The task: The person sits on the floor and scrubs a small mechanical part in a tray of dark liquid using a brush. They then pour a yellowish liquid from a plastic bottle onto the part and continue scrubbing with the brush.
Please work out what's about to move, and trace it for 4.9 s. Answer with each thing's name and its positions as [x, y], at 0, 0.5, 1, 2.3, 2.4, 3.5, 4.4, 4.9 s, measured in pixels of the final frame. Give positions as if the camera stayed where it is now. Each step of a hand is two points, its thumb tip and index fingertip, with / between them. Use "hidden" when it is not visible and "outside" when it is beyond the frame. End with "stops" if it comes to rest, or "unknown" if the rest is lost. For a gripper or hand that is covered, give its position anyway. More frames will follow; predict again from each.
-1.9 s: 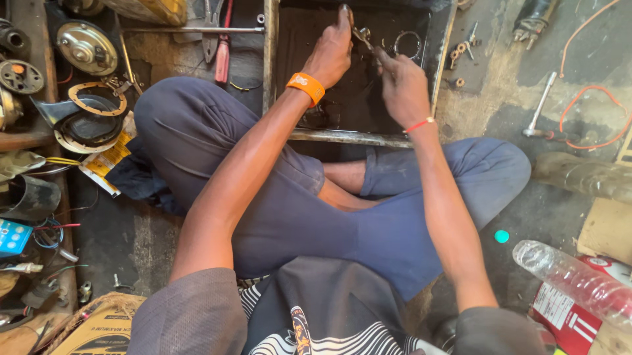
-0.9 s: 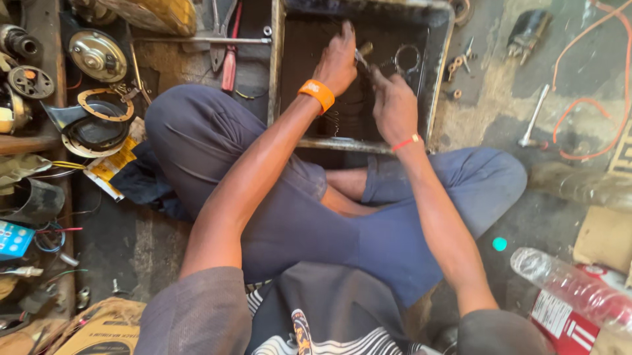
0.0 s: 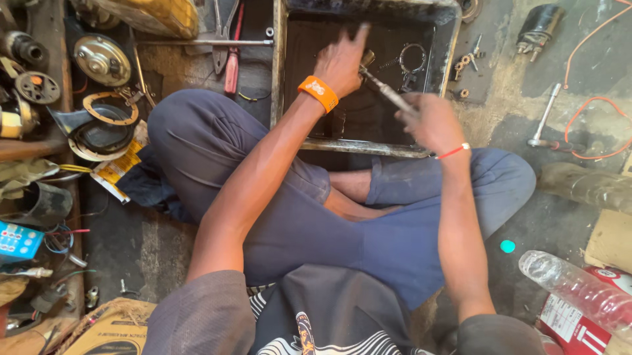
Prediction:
small cleaning brush: [387, 91] [390, 87] [384, 61] [378, 65] [375, 70] [371, 69] [376, 59] [379, 53]
small metal mechanical part: [363, 60] [365, 60] [357, 51] [357, 48] [355, 49] [355, 47] [355, 43] [358, 39]
left hand: [357, 66]/[362, 26] [369, 63]/[350, 55] [354, 55]/[348, 40] [354, 58]/[347, 18] [346, 54]/[342, 16] [343, 52]/[342, 11] [342, 43]/[345, 12] [345, 42]/[348, 14]
right hand: [399, 114]/[402, 101] [395, 104]/[396, 102] [396, 78]/[395, 75] [382, 89]/[380, 79] [383, 87]/[382, 77] stops

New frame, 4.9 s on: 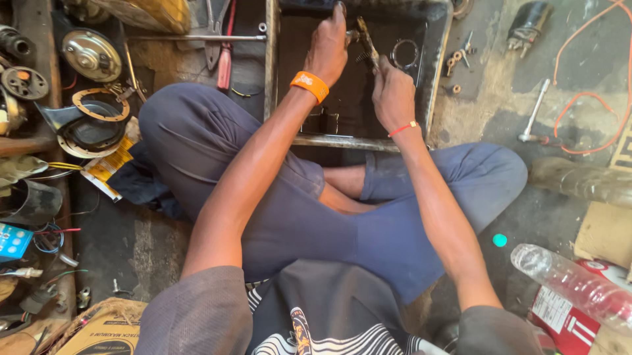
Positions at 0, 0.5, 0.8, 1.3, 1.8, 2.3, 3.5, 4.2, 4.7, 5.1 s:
small cleaning brush: [372, 49] [372, 59] [370, 64] [370, 61] [367, 54] [368, 69] [377, 65] [379, 69] [373, 62] [375, 69]
small metal mechanical part: [351, 36] [352, 41] [355, 50] [352, 43] [358, 46] [355, 54] [359, 50] [358, 54] [357, 47] [360, 52]
left hand: [338, 40]/[341, 12] [340, 44]/[345, 30] [350, 51]/[349, 25] [344, 42]/[346, 36] [345, 50]/[346, 49] [345, 52]/[347, 40] [354, 54]/[353, 42] [351, 53]/[354, 36] [350, 50]/[353, 38] [350, 48]/[358, 37]
right hand: [376, 78]/[374, 72] [379, 81]/[379, 80] [376, 80]/[376, 75] [376, 78]/[376, 73] [373, 77]/[374, 71] [373, 88]/[375, 81] [385, 90]/[387, 92] [387, 86]/[386, 84] [382, 94]/[384, 84] [378, 90]/[380, 84]

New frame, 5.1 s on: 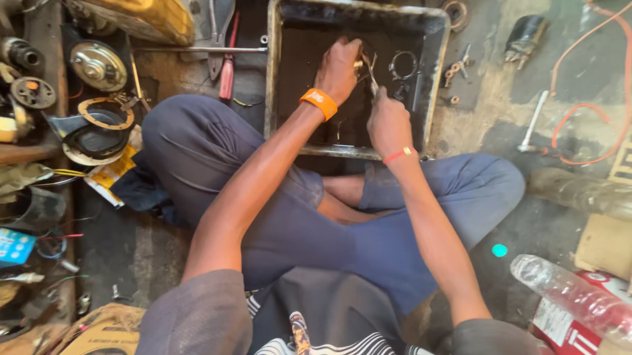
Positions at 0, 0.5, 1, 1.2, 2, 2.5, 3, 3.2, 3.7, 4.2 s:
left hand: [349, 62]/[357, 51] [345, 61]/[347, 38] [342, 61]/[349, 47] [341, 59]/[350, 47] [348, 65]/[353, 45] [354, 64]/[353, 55] [350, 64]/[353, 61] [349, 65]/[352, 60] [347, 63]/[351, 58] [354, 62]/[351, 49]
right hand: [377, 101]/[379, 96] [382, 96]/[381, 94] [381, 95]/[380, 92] [379, 97]/[379, 92] [385, 97]/[382, 89] [376, 96]/[376, 95] [375, 101]/[377, 89] [375, 112]/[380, 86] [371, 116]/[375, 99] [387, 95]/[386, 87]

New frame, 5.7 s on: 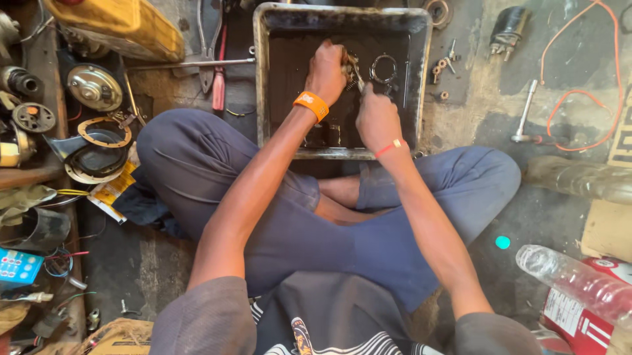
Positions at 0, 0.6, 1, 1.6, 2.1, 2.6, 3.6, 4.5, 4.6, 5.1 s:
small cleaning brush: [359, 81] [366, 104] [376, 76] [368, 76] [368, 72] [364, 70] [358, 84] [357, 81] [362, 76] [370, 80]
small metal mechanical part: [350, 68] [346, 71] [348, 63] [342, 59] [344, 64] [341, 58] [341, 60] [338, 60] [339, 60] [343, 68]
left hand: [345, 67]/[344, 61] [338, 69]/[339, 60] [342, 66]/[352, 48] [345, 61]/[334, 55] [349, 68]/[333, 55] [345, 68]/[333, 49] [330, 64]/[326, 53] [331, 66]/[328, 51] [329, 63]/[329, 52] [329, 57]/[331, 53]
right hand: [369, 105]/[371, 96] [381, 119]/[378, 115] [386, 89]/[384, 79] [377, 93]/[374, 82] [374, 95]/[371, 84] [372, 94]/[371, 86] [374, 98]/[370, 85] [370, 99]/[365, 85] [373, 101]/[370, 86] [379, 98]/[376, 88]

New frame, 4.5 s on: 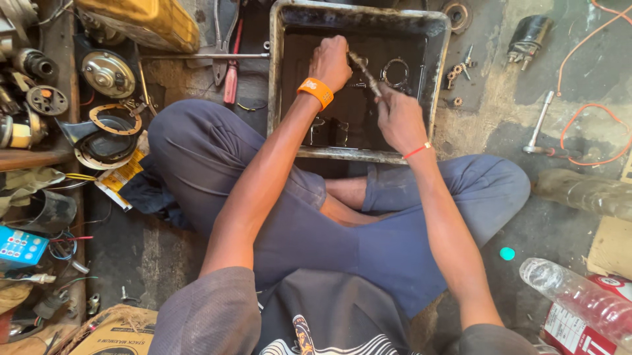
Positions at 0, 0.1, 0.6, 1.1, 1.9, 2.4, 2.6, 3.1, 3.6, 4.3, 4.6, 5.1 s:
small cleaning brush: [369, 78] [375, 73] [382, 77] [378, 81] [381, 79] [378, 83] [382, 83] [379, 74] [382, 75] [376, 62] [376, 73] [377, 73]
small metal mechanical part: [351, 57] [351, 57] [355, 65] [358, 68] [357, 61] [356, 57] [357, 57] [356, 56] [358, 52] [350, 46] [354, 30] [354, 30]
left hand: [343, 62]/[341, 48] [341, 60]/[342, 48] [341, 54]/[344, 50] [352, 53]/[354, 55] [361, 72]/[359, 54] [352, 64]/[358, 47] [356, 63]/[353, 44] [356, 60]/[349, 41] [352, 55]/[351, 37] [354, 29]/[357, 35] [359, 30]/[357, 26] [359, 33]/[358, 30]
right hand: [381, 96]/[377, 82] [385, 98]/[382, 83] [390, 95]/[388, 86] [389, 97]/[387, 85] [390, 95]/[388, 84] [391, 101]/[386, 96] [391, 95]/[388, 79] [384, 89]/[384, 83] [392, 93]/[393, 84] [387, 91]/[388, 74] [386, 94]/[373, 88] [387, 92]/[378, 93]

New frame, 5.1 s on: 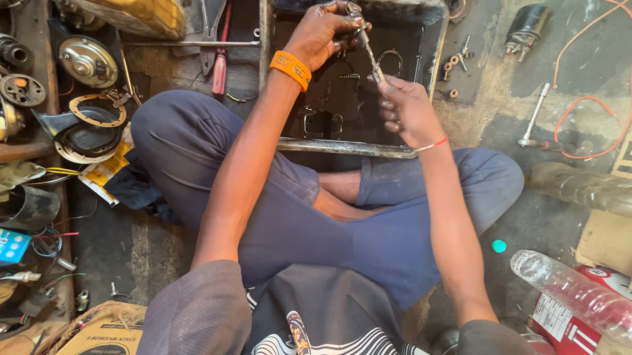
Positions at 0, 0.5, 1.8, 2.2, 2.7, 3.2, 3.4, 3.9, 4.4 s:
small metal mechanical part: [352, 17] [347, 30] [351, 29] [349, 35] [350, 36] [351, 33] [349, 36] [348, 36] [349, 42]
left hand: [357, 20]/[356, 17] [357, 14]/[355, 21] [365, 33]/[368, 26] [368, 51]/[372, 34] [355, 48]/[365, 30] [355, 43]/[365, 28] [353, 28]/[345, 40] [353, 25]/[339, 37] [356, 32]/[339, 42]
right hand: [385, 82]/[375, 84] [378, 84]/[380, 63] [379, 88]/[369, 79] [379, 90]/[370, 85] [382, 89]/[372, 85] [383, 88]/[374, 87] [384, 88]/[374, 83] stops

